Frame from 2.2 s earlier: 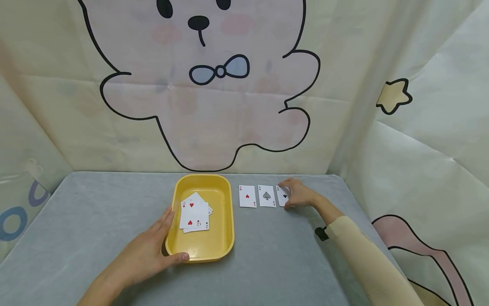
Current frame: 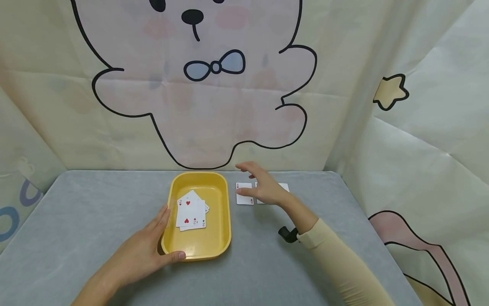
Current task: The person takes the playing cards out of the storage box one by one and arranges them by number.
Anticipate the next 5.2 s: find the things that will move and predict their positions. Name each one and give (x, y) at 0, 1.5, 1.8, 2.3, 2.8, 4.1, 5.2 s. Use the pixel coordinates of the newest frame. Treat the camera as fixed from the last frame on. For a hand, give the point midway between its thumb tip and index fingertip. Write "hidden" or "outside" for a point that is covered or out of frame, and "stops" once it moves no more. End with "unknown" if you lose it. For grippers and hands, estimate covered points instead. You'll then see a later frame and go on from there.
two of hearts playing card: (187, 212) (187, 212) (187, 212) (187, 212) (186, 212) (186, 213) (195, 198)
right hand: (238, 179) (194, 191) (186, 195) (181, 207) (184, 213) (184, 215) (192, 199)

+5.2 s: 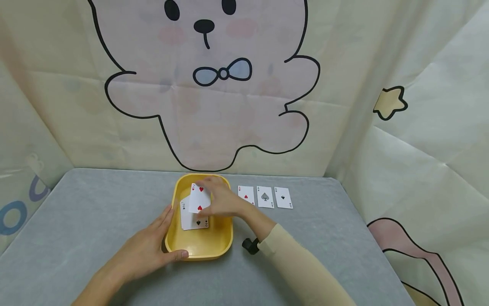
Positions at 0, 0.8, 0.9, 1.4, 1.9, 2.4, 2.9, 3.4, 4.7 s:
two of hearts playing card: (200, 199) (219, 198) (222, 199) (236, 201) (248, 206) (250, 219) (249, 223) stops
right hand: (197, 200) (217, 198) (220, 199) (234, 202) (246, 208) (249, 220) (249, 224) (248, 226) (245, 205)

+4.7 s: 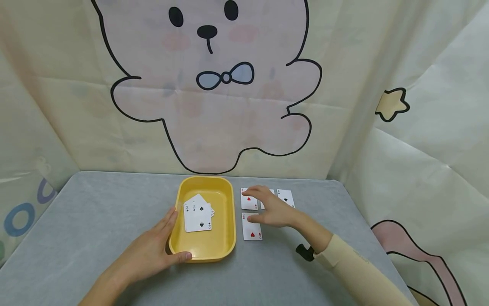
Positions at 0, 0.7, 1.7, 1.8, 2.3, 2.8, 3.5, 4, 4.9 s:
two of spades playing card: (198, 217) (198, 217) (198, 217) (198, 217) (199, 216) (200, 216) (202, 211) (208, 202) (227, 203)
right hand: (248, 206) (227, 201) (194, 207) (193, 209) (196, 217) (197, 220) (198, 213) (204, 204) (223, 205)

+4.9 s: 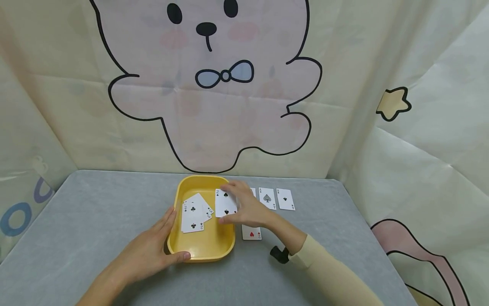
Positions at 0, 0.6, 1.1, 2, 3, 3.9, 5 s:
two of spades playing card: (226, 203) (242, 205) (258, 210) (272, 222) stops
right hand: (222, 205) (237, 207) (253, 212) (269, 225) (269, 227) (263, 199) (222, 202)

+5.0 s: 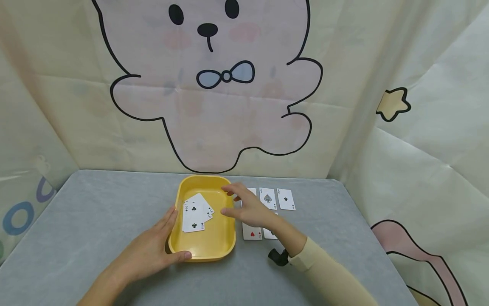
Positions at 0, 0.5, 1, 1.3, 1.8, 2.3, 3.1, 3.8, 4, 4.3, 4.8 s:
two of clubs playing card: (194, 217) (194, 217) (194, 217) (194, 217) (193, 216) (193, 215) (197, 210) (209, 207) (214, 206) (222, 204) (239, 204)
right hand: (223, 201) (208, 199) (192, 206) (189, 215) (191, 218) (191, 220) (193, 212) (205, 208) (210, 207) (218, 206) (236, 207)

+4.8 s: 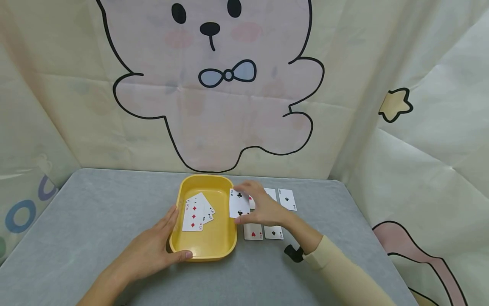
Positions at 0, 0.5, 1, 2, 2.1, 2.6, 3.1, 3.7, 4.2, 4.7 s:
two of clubs playing card: (240, 203) (257, 204) (272, 207) (290, 222) stops
right hand: (237, 206) (253, 205) (270, 208) (289, 224) (290, 225) (291, 225) (291, 224) (288, 205) (277, 200) (258, 200)

